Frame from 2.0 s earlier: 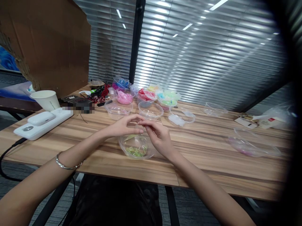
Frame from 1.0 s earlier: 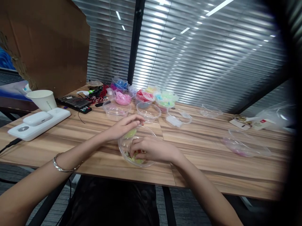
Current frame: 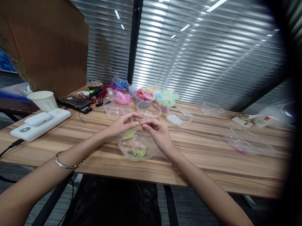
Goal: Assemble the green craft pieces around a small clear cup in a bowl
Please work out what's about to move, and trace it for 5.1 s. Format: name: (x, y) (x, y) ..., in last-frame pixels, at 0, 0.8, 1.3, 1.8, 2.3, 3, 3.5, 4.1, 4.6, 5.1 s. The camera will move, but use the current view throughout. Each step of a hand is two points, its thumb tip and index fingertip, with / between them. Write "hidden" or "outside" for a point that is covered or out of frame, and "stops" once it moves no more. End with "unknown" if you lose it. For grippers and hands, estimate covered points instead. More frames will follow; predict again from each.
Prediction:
left hand: (140, 125)/(143, 119) (139, 137)/(145, 121) (141, 137)/(144, 128) stops

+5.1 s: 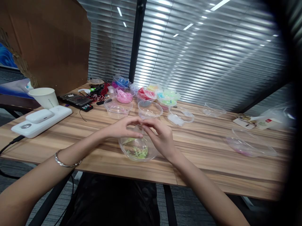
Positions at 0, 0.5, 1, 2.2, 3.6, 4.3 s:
left hand: (143, 137)/(147, 126) (142, 137)/(148, 126) (142, 134)/(145, 129) (142, 136)/(148, 122) (142, 123)/(148, 117) (144, 127)/(149, 121)
right hand: (145, 128)/(141, 124) (146, 126)/(142, 123) (144, 129)/(140, 126) (143, 129)/(138, 127) (134, 149)/(125, 144) (135, 153)/(127, 153)

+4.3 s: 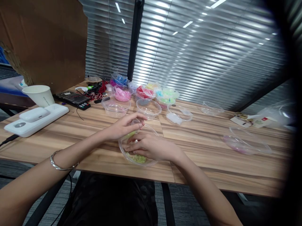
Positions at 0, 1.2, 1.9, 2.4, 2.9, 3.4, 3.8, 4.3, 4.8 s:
right hand: (133, 152)/(125, 152) (138, 138)/(138, 140) (143, 122)/(142, 124) (143, 123)/(141, 124) (142, 123)/(140, 123) (140, 124)/(140, 124) (141, 124)/(139, 124) (140, 124)/(140, 124) (140, 124)/(142, 125)

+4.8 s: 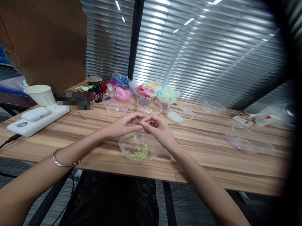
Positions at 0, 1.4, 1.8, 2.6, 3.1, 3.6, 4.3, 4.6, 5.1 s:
small green craft piece: hidden hidden hidden hidden (137, 131) (143, 121) stops
left hand: (143, 128)/(149, 119) (141, 123)/(147, 119) (143, 126)/(149, 120) (143, 125)/(148, 120) (140, 120)/(145, 117) (141, 121)/(146, 117) (143, 131)/(147, 122) (143, 131)/(146, 124) (143, 132)/(145, 124)
right hand: (141, 123)/(142, 124) (137, 158)/(130, 151) (141, 159)/(135, 157) (138, 152)/(135, 153) (137, 132)/(136, 131) (145, 120)/(144, 118) (146, 118)/(146, 120) (146, 118)/(147, 122) (144, 119)/(144, 120)

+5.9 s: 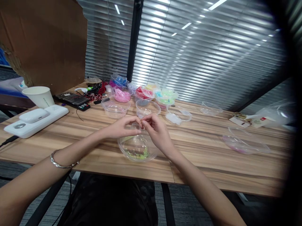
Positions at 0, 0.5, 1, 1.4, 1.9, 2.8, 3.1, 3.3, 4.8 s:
left hand: (141, 133)/(142, 128) (141, 133)/(141, 130) (141, 135)/(145, 123) (141, 134)/(145, 122) (142, 134)/(145, 123) (140, 125)/(144, 117) (141, 124)/(144, 115) (141, 124)/(144, 115) (139, 123)/(140, 114)
right hand: (143, 122)/(142, 123) (142, 123)/(142, 124) (142, 126)/(136, 125) (141, 126)/(136, 124) (140, 128)/(137, 125) (144, 137)/(136, 145) (138, 142)/(132, 141) (143, 143)/(140, 143) (141, 124)/(141, 123)

